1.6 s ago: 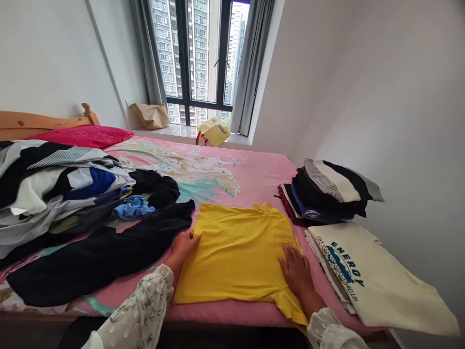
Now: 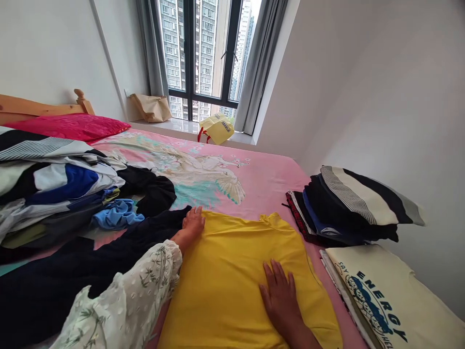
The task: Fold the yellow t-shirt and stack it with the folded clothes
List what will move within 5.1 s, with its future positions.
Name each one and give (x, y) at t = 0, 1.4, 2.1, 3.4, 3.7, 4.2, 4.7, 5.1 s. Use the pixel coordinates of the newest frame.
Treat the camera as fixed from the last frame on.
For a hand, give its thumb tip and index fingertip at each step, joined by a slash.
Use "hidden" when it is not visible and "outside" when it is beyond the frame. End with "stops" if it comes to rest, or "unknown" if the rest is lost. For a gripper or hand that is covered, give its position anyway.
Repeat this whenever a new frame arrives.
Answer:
yellow t-shirt: (238, 281) (249, 271) (250, 280) (246, 255) stops
left hand: (205, 218)/(203, 208) (228, 284)/(226, 254) outside/(192, 317) unknown
right hand: (263, 284)/(264, 265) (279, 316)/(284, 282) outside (326, 294)/(322, 296) (323, 283)/(323, 294) (328, 297)/(321, 294) (321, 296)/(320, 298) (320, 299)/(319, 298)

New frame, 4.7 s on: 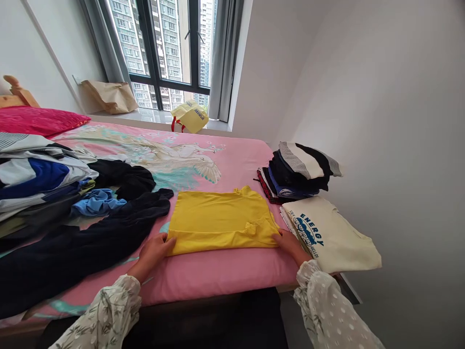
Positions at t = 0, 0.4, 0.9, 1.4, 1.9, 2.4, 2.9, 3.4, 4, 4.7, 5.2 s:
yellow t-shirt: (222, 221) (221, 220) (220, 220) (222, 220) (222, 221) (220, 220) (219, 219) (221, 218) (221, 218) (217, 221) (215, 227)
left hand: (174, 238)/(170, 244) (174, 235)/(173, 237) (177, 234)/(173, 236) (177, 233)/(173, 235) (178, 232)/(172, 236) (177, 228)/(174, 231) (175, 228)/(172, 226) (197, 239)/(204, 233) (205, 245)/(210, 236) (186, 213)/(187, 207) (182, 199)/(185, 195)
right hand: (275, 235)/(275, 238) (275, 238)/(275, 238) (263, 231)/(257, 224) (282, 229)/(280, 227) (282, 237)/(282, 240) (272, 224)/(273, 225) (274, 219)/(275, 218) (237, 239)/(233, 233) (234, 238)/(227, 235) (240, 205)/(236, 204) (243, 194)/(238, 189)

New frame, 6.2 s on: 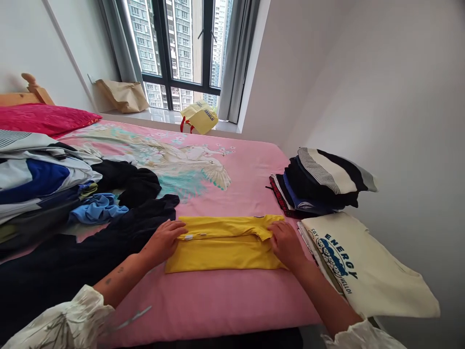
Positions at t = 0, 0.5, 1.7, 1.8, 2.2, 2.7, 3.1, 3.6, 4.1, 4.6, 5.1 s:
left hand: (177, 238)/(189, 233) (185, 235)/(185, 239) (188, 200)/(191, 201) (187, 201)/(191, 201) (186, 204)/(190, 206) (178, 231)/(186, 232) (192, 237)/(193, 224) (176, 241)/(178, 236) (176, 235)/(180, 230) (183, 241)/(184, 240) (182, 230)/(186, 223)
right hand: (274, 238)/(265, 230) (251, 229)/(248, 228) (252, 210)/(255, 204) (258, 205)/(257, 203) (264, 200)/(259, 200) (273, 232)/(266, 232) (228, 230)/(227, 220) (220, 241)/(218, 241) (256, 232)/(252, 225) (257, 225)/(250, 218) (203, 242)/(198, 234)

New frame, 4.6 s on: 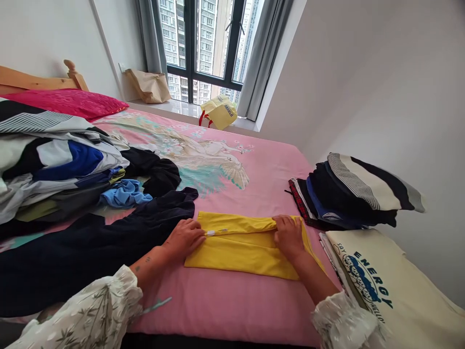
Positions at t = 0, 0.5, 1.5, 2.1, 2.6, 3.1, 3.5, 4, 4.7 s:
left hand: (203, 234)/(204, 234) (201, 224)/(205, 217) (201, 213)/(199, 210) (203, 232)/(205, 229) (271, 255)/(271, 238) (210, 233)/(211, 227) (203, 234)/(204, 235) (202, 230)/(205, 229) (213, 248)/(213, 227)
right hand: (279, 229)/(271, 220) (222, 238)/(217, 229) (204, 236)/(200, 232) (261, 229)/(255, 222) (266, 227)/(263, 224) (267, 242)/(262, 239) (270, 239)/(269, 240) (271, 242)/(271, 243) (251, 259)/(254, 240)

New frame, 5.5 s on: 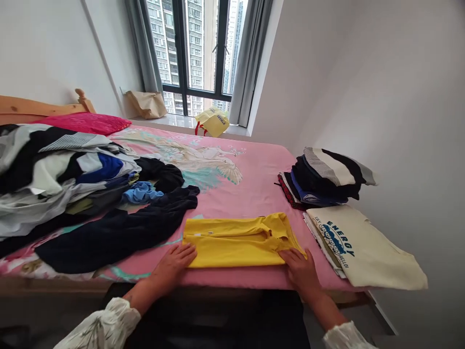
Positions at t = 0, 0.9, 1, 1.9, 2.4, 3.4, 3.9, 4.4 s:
left hand: (185, 261)/(199, 252) (180, 240)/(185, 233) (179, 245)/(183, 239) (181, 267)/(176, 272) (177, 262)/(178, 257) (192, 237)/(201, 234) (196, 238)/(201, 229) (203, 241)/(202, 228)
right hand: (292, 263)/(279, 251) (214, 243)/(213, 242) (210, 243)/(209, 242) (192, 249)/(195, 250) (214, 244)/(212, 244) (225, 232)/(221, 228) (234, 248)/(234, 240) (240, 235)/(241, 232)

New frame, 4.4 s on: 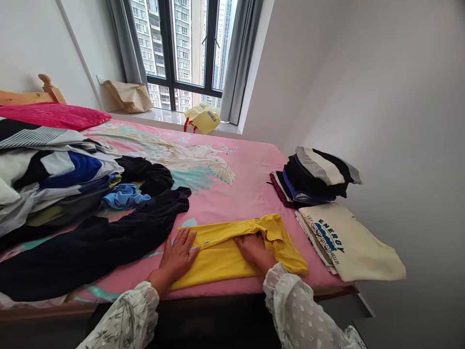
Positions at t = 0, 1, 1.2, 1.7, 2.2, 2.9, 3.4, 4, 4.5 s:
left hand: (196, 247)/(195, 233) (219, 243)/(225, 231) (250, 239)/(256, 223) (264, 217)/(265, 219) (266, 239)/(270, 229) (265, 236)/(263, 225) (244, 228)/(248, 221) (249, 237)/(248, 229) (271, 245)/(270, 246)
right hand: (235, 239)/(236, 235) (279, 226)/(283, 231) (281, 217)/(280, 219) (269, 233)/(262, 227) (283, 215)/(278, 214) (267, 218)/(265, 212) (275, 213)/(272, 210) (296, 226)/(296, 236) (302, 256)/(302, 254)

